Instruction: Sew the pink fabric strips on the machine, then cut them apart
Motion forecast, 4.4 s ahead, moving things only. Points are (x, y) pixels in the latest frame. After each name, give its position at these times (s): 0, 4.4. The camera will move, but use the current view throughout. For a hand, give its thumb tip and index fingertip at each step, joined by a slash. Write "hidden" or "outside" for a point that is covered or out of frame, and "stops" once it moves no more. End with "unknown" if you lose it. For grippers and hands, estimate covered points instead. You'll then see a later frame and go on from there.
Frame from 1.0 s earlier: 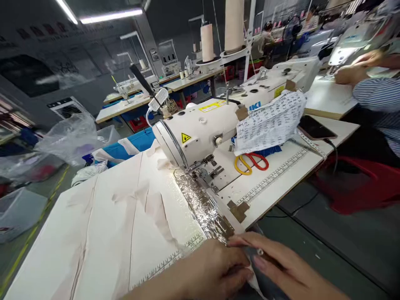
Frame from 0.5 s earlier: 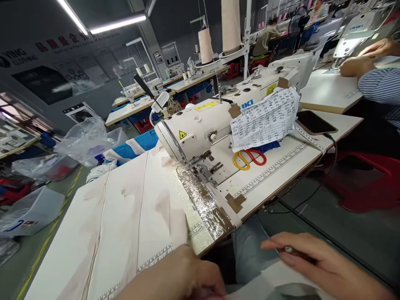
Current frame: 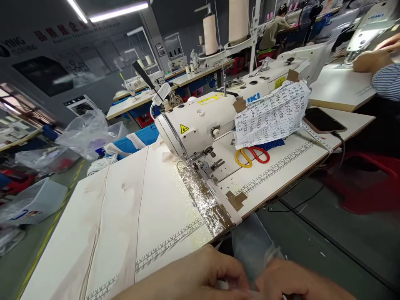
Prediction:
sheer pale pink fabric strip: (247, 292) (218, 201)

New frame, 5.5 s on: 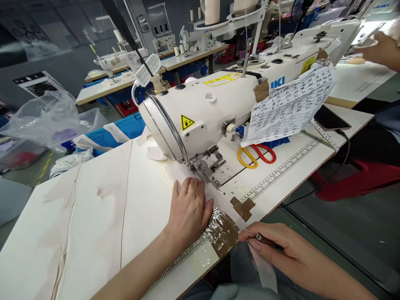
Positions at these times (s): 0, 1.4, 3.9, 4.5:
sheer pale pink fabric strip: (228, 212) (218, 220) (215, 198) (207, 204)
wooden-handled awl: (264, 240) (254, 252) (237, 220) (210, 178)
left hand: (208, 197)/(204, 183) (192, 185)/(194, 175) (190, 175)/(191, 178) (192, 176)/(192, 178)
right hand: (250, 240)/(237, 240) (237, 233)/(225, 238) (231, 256)/(221, 239) (216, 191)/(209, 188)

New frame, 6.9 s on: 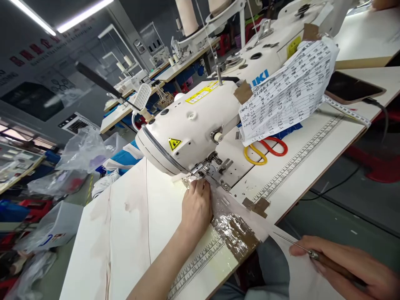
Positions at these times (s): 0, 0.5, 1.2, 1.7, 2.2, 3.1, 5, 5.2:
sheer pale pink fabric strip: (256, 227) (257, 226) (252, 231) (246, 228) (241, 227) (229, 225) (214, 210) (215, 210)
wooden-handled awl: hidden hidden (270, 232) (255, 222) (243, 212) (228, 200) (218, 189) (217, 188)
left hand: (203, 193)/(209, 184) (205, 197)/(211, 184) (201, 196)/(210, 183) (201, 193)/(212, 185) (200, 192)/(211, 185) (201, 195)/(207, 183) (201, 184)/(203, 186) (202, 184)/(203, 183)

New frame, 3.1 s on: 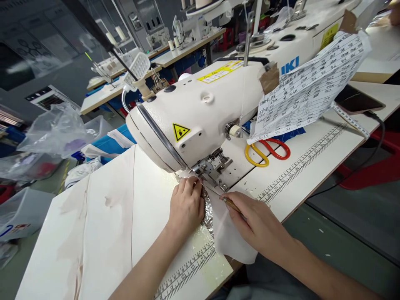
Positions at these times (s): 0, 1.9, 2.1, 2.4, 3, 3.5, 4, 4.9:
sheer pale pink fabric strip: (226, 229) (210, 212) (211, 211) (209, 209) (210, 212) (229, 233) (230, 231) (229, 225)
wooden-handled awl: (227, 202) (216, 188) (216, 187) (213, 185) (216, 185) (260, 244) (258, 236) (240, 214)
left hand: (197, 194)/(204, 181) (197, 182)/(199, 184) (199, 182)/(199, 181) (196, 181)/(197, 181) (198, 183)/(204, 183) (197, 194)/(209, 187) (197, 201)/(209, 186) (206, 198)/(210, 182)
right hand: (231, 203)/(221, 203) (222, 195)/(219, 193) (223, 195)/(216, 192) (224, 196)/(219, 195) (228, 198)/(217, 191) (274, 251)/(259, 252) (270, 241)/(249, 231) (256, 219)/(247, 223)

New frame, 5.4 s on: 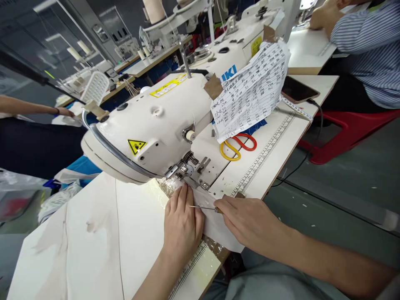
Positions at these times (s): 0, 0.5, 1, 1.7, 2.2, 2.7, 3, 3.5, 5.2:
sheer pale pink fabric strip: (212, 221) (205, 218) (196, 215) (190, 199) (176, 193) (174, 192) (171, 191) (163, 186) (158, 166)
wooden-handled awl: (214, 209) (206, 206) (210, 212) (232, 196) (233, 197) (232, 197) (231, 197) (218, 209) (227, 192)
bunch of sewn pink fabric strips: hidden hidden (121, 171) (121, 171) (121, 171) (121, 171) (121, 171) (121, 171) (126, 159)
left hand: (195, 206)/(194, 187) (190, 203)/(190, 186) (178, 200)/(184, 183) (200, 207)/(195, 191) (197, 208)/(194, 192) (199, 208)/(195, 192) (199, 206)/(194, 190) (192, 199)/(187, 186) (160, 159)/(159, 155)
right hand: (229, 211)/(222, 215) (221, 208)/(213, 211) (218, 214)/(211, 216) (231, 199)/(225, 198) (231, 200)/(224, 197) (230, 200)/(223, 196) (231, 201)/(224, 197) (217, 211)/(206, 209) (226, 198)/(217, 192)

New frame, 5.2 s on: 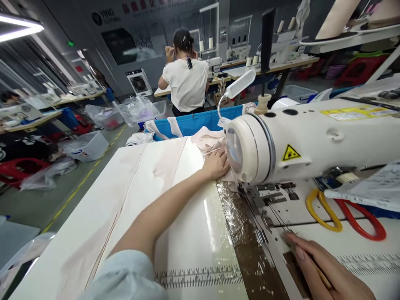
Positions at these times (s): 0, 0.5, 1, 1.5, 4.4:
sheer pale pink fabric strip: (222, 163) (218, 163) (219, 163) (219, 167) (207, 231)
wooden-handled awl: (303, 253) (299, 248) (295, 245) (292, 241) hidden
bunch of sewn pink fabric strips: (208, 142) (215, 140) (209, 144) (205, 151) (202, 195)
left hand: (229, 159)/(228, 154) (201, 133)/(198, 127) (208, 146)/(205, 142) (209, 164)/(204, 159) (207, 289)/(210, 290)

